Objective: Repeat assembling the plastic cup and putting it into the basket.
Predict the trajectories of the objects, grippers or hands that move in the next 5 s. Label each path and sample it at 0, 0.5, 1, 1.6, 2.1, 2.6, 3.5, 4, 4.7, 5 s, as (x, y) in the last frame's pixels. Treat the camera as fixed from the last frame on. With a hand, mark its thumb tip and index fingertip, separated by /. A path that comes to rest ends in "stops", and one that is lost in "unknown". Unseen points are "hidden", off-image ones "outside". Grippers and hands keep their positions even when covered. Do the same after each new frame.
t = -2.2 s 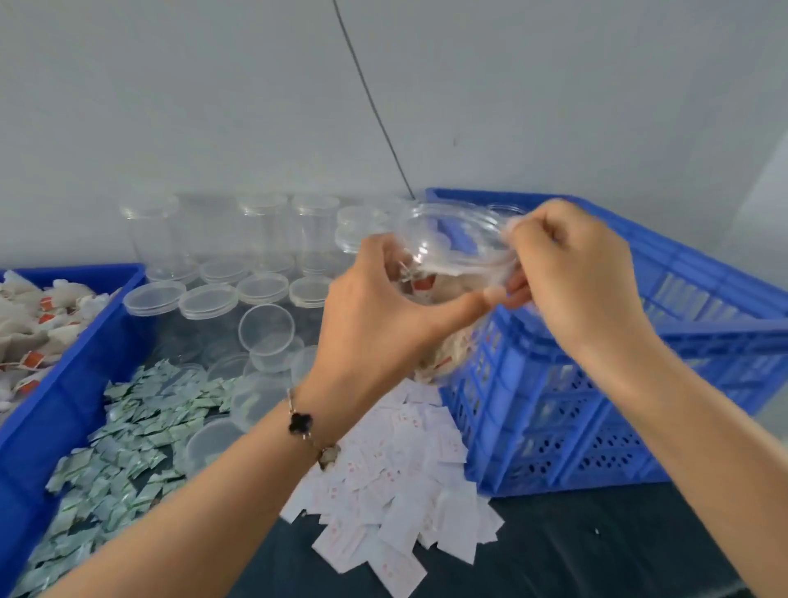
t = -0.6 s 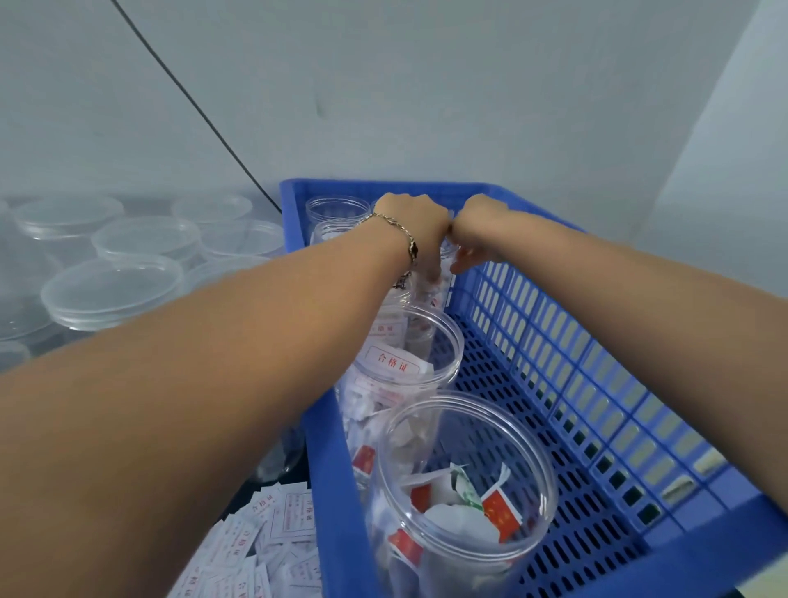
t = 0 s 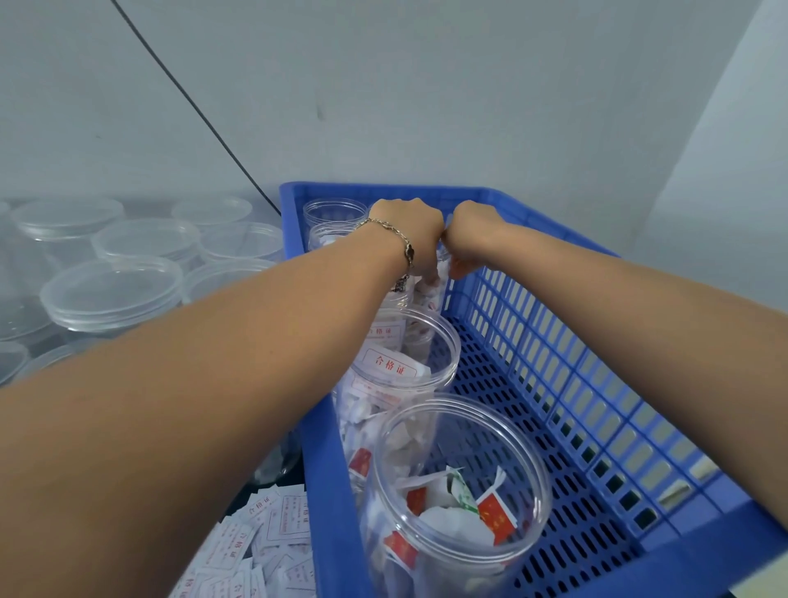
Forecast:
clear plastic cup: (430, 282) (429, 283) (414, 268) (414, 268) (414, 268) (414, 268) hidden hidden hidden hidden
clear plastic cup: (118, 330) (118, 330) (118, 330) (118, 330) outside outside hidden hidden outside outside
translucent round plastic lid: (111, 290) (111, 290) (111, 290) (111, 290) outside outside hidden hidden hidden hidden
left hand: (435, 277)/(422, 245) (441, 241)/(423, 241) (274, 95)/(262, 107) (81, 411)/(42, 342) (52, 378)/outside outside outside outside outside outside
right hand: (445, 259)/(454, 255) (452, 233)/(455, 252) (281, 101)/(246, 86) (78, 353)/(122, 264) outside unknown

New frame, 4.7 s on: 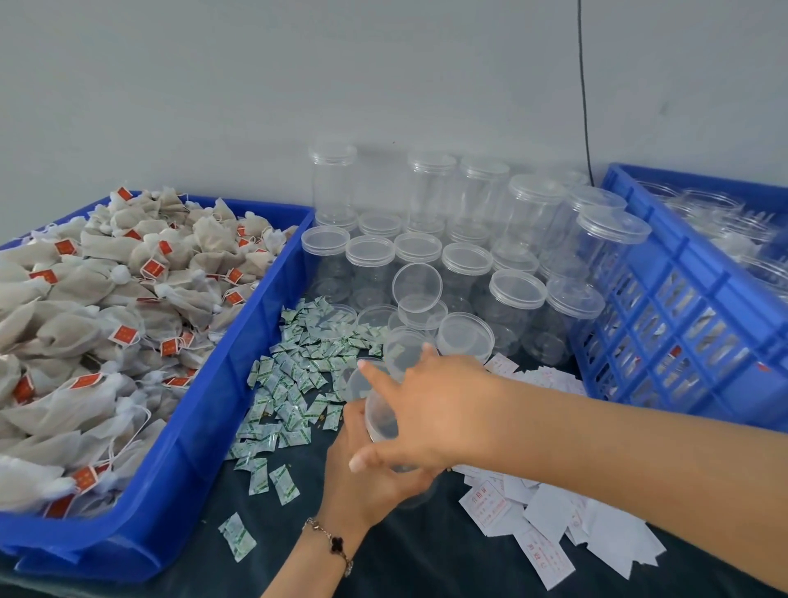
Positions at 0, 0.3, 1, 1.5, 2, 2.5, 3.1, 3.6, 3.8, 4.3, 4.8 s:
clear plastic cup: (396, 448) (397, 451) (370, 414) (300, 364) (297, 380) (293, 397) (299, 384) (284, 393) (285, 398) (288, 391) (285, 390)
translucent round plastic lid: (389, 417) (394, 429) (439, 329) hidden hidden hidden hidden hidden hidden hidden hidden
tea bag with red tag: hidden hidden hidden hidden hidden hidden (198, 351) (176, 342) (170, 325) (270, 409) (260, 405)
left hand: (441, 465)/(392, 402) (442, 469)/(386, 393) (406, 430)/(342, 373) (331, 365)/(261, 335) unknown
right hand: (357, 456)/(364, 367) (419, 482)/(338, 399) (421, 356)/(468, 294) (279, 268)/(270, 257) (254, 254)/(252, 246) (242, 263)/(239, 258) (170, 332)/(162, 340) (181, 311)/(184, 310) (204, 283)/(201, 280) (181, 275)/(181, 286) (168, 283)/(168, 288)

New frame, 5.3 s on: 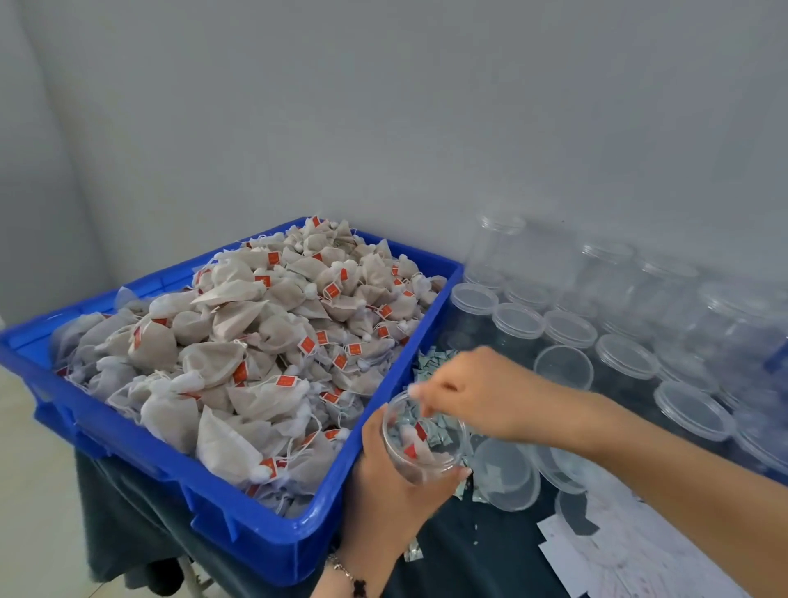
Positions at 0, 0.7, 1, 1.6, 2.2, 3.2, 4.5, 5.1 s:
clear plastic cup: (424, 444) (411, 463) (422, 448) (423, 449) (410, 462) (465, 485) (544, 532) (543, 531)
tea bag with red tag: (267, 398) (266, 398) (336, 359) (434, 449) hidden hidden hidden hidden
tea bag with red tag: hidden hidden hidden hidden hidden (475, 476) (553, 530) (552, 524)
left hand: (468, 472)/(403, 403) (466, 478)/(397, 407) (465, 481)/(409, 411) (463, 482)/(401, 407) (459, 482)/(392, 396) (511, 515)/(442, 429) (583, 578)/(509, 475) (587, 559)/(503, 481)
right hand: (404, 384)/(437, 407) (280, 371)/(295, 373) (342, 313)/(345, 311) (362, 358)/(354, 351) (363, 368)/(357, 370) (450, 427)/(452, 407) (466, 429)/(464, 429) (511, 413)/(526, 400)

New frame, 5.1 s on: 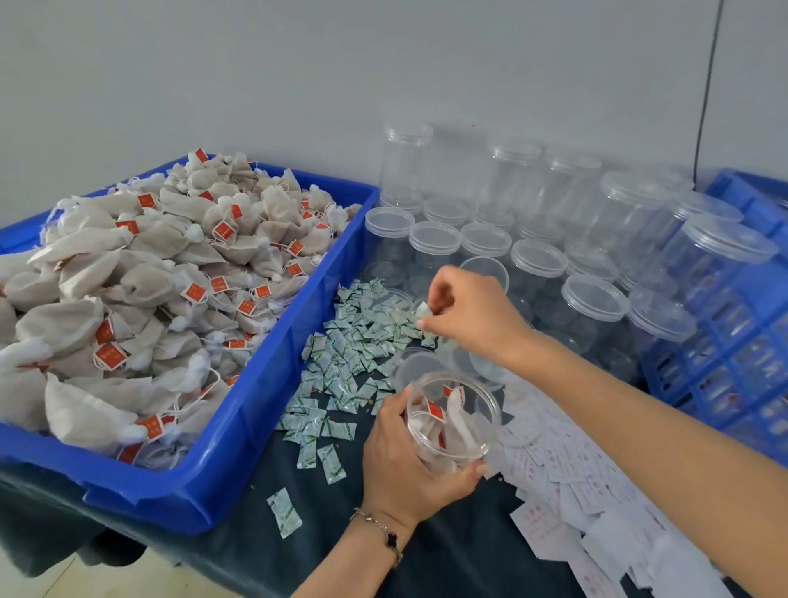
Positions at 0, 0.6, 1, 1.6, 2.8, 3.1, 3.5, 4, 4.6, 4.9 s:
clear plastic cup: (451, 429) (447, 429) (445, 428) (443, 431) (450, 432) (448, 428) (760, 308) outside outside outside
small green sachet: (424, 313) (434, 436) (435, 437) (435, 438) hidden hidden hidden hidden hidden hidden
white paper slip with red print: hidden hidden hidden (494, 407) (442, 438) (447, 440) (694, 286) outside outside hidden
left hand: (485, 445)/(416, 392) (484, 459)/(417, 395) (482, 460)/(417, 389) (483, 458)/(416, 392) (483, 458)/(418, 396) (498, 471)/(432, 387) outside/(713, 215) outside outside outside
right hand: (417, 327)/(429, 311) (536, 435)/(547, 404) (543, 460)/(558, 425) (494, 389)/(502, 387) (484, 404)/(476, 393) (478, 430)/(456, 430) (731, 305)/(714, 290) outside outside outside

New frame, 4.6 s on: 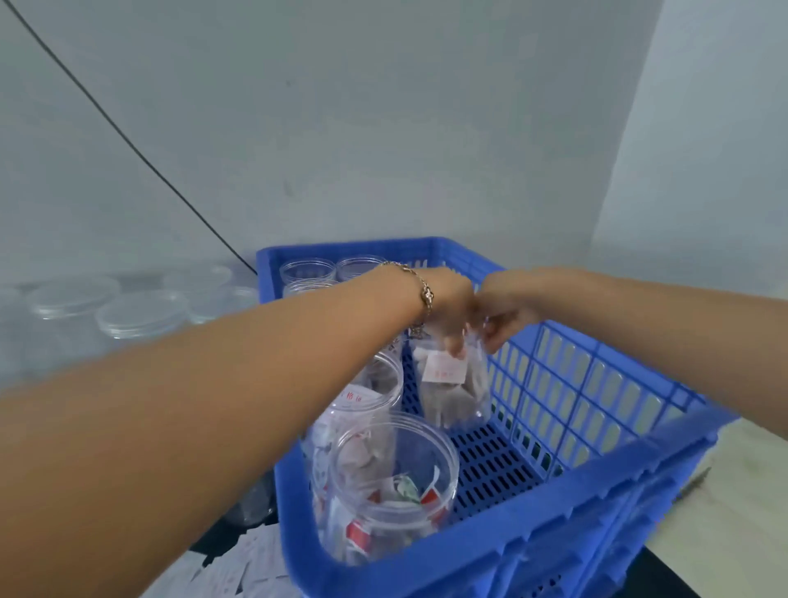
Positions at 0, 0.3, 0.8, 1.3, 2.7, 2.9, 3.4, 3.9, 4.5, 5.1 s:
clear plastic cup: (452, 376) (418, 397) (409, 408) (396, 421) hidden hidden hidden hidden hidden hidden
left hand: (466, 352)/(459, 332) (426, 371)/(412, 372) (433, 354)/(423, 355) (396, 289)/(388, 303) outside outside outside outside outside outside
right hand: (468, 327)/(474, 331) (431, 371)/(415, 381) (422, 401)/(406, 400) (380, 267)/(368, 285) outside outside outside unknown

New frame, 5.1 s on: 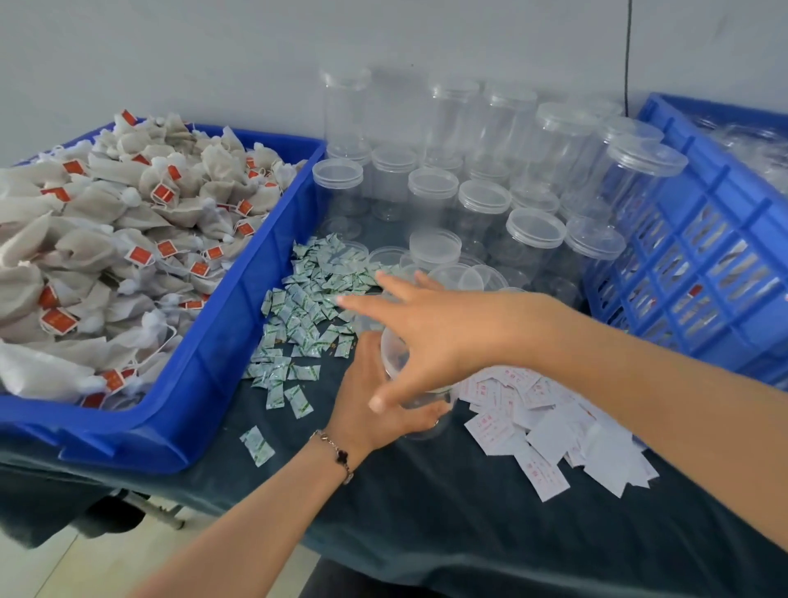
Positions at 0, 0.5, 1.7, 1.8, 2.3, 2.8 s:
clear plastic cup: (416, 385) (418, 373) (264, 346) (270, 323) (310, 323) (301, 321)
translucent round plastic lid: (412, 351) (464, 241) hidden hidden hidden hidden
tea bag with red tag: hidden hidden (141, 335) (132, 284) (303, 346) (300, 341)
left hand: (449, 405)/(409, 324) (443, 399)/(395, 332) (319, 351)/(244, 304) (320, 334)/(247, 291) (347, 334)/(285, 297) (340, 334)/(277, 301)
right hand: (387, 404)/(346, 308) (436, 244)/(480, 211) (129, 299)/(122, 308) (126, 254)/(121, 265) (174, 276)/(173, 277) (155, 273)/(132, 264)

